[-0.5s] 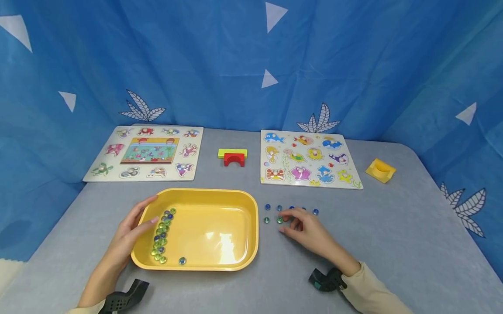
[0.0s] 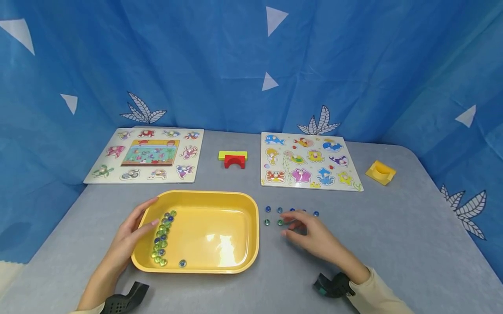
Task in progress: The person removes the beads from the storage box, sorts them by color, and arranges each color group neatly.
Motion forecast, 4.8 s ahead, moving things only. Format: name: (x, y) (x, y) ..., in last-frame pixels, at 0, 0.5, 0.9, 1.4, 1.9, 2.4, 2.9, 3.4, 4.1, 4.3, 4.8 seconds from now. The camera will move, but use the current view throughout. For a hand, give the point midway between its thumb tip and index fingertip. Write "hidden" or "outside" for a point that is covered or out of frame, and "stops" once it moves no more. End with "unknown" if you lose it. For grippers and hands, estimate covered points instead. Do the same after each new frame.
green glass bead: (173, 213) (173, 213) (173, 213) (172, 213) (171, 214) (169, 214) (165, 205) (211, 194) (294, 223) stops
right hand: (279, 228) (267, 227) (207, 210) (161, 213) (167, 213) (165, 217) (160, 206) (211, 196) (293, 226) stops

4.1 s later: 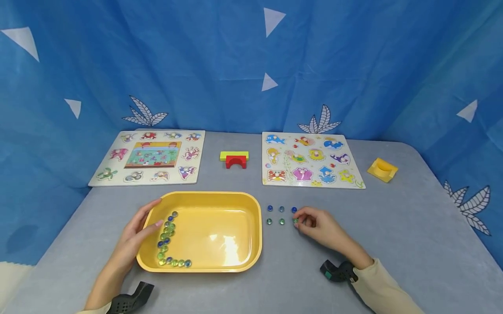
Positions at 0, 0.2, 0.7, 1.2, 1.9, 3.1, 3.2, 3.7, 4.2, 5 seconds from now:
blue glass bead: (188, 263) (188, 263) (188, 263) (188, 263) (188, 263) (186, 266) (185, 266) (174, 252) (225, 203) (329, 213)
right hand: (295, 225) (296, 226) (295, 226) (297, 230) (213, 236) (181, 267) (179, 268) (172, 252) (224, 205) (331, 216)

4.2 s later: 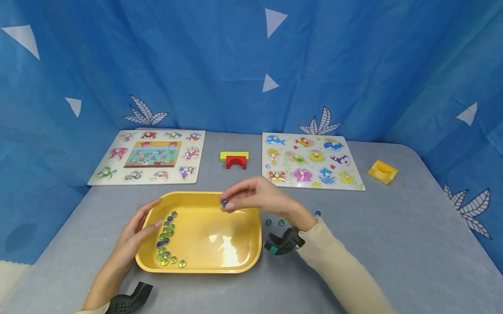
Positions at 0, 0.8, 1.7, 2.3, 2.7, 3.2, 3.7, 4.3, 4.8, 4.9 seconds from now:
blue glass bead: (225, 203) (329, 214) stops
green glass bead: (182, 263) (182, 263) (182, 263) (182, 263) (182, 263) (182, 263) (182, 263) (182, 263) (209, 244) (214, 241)
right hand: (224, 205) (331, 217) (334, 215) (285, 210) (200, 218) (166, 249) (164, 261) (166, 263) (168, 267) (167, 268)

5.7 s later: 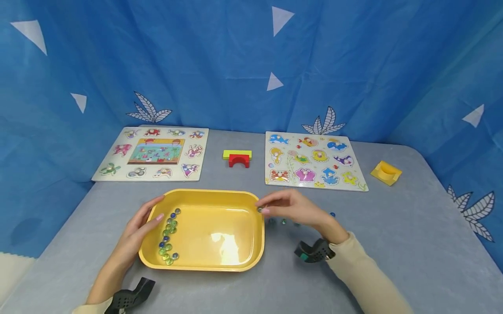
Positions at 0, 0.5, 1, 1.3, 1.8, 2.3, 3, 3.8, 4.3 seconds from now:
green glass bead: (260, 209) (311, 223) stops
right hand: (259, 211) (311, 227) (309, 227) (309, 227) (323, 216) (275, 208) (180, 241) (174, 264) (172, 256)

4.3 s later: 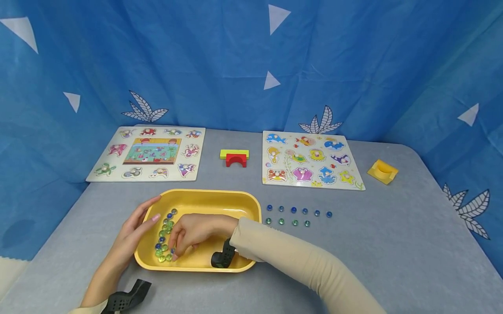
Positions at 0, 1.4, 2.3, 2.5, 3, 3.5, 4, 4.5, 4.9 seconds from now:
blue glass bead: (174, 252) (323, 210) (342, 214) stops
right hand: (168, 258) (323, 211) (342, 216) (345, 214) (300, 204) (195, 225) (160, 249) (160, 261) (164, 265)

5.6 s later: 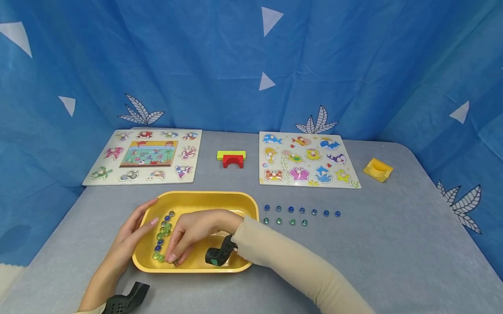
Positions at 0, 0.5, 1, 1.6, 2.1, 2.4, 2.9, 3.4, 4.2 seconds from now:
green glass bead: (172, 261) (206, 210) (307, 200) (328, 221) (316, 223) (315, 223) hidden hidden (315, 224)
right hand: (166, 262) (207, 213) (308, 201) (330, 223) (314, 227) (315, 226) (300, 217) (199, 220) (173, 257)

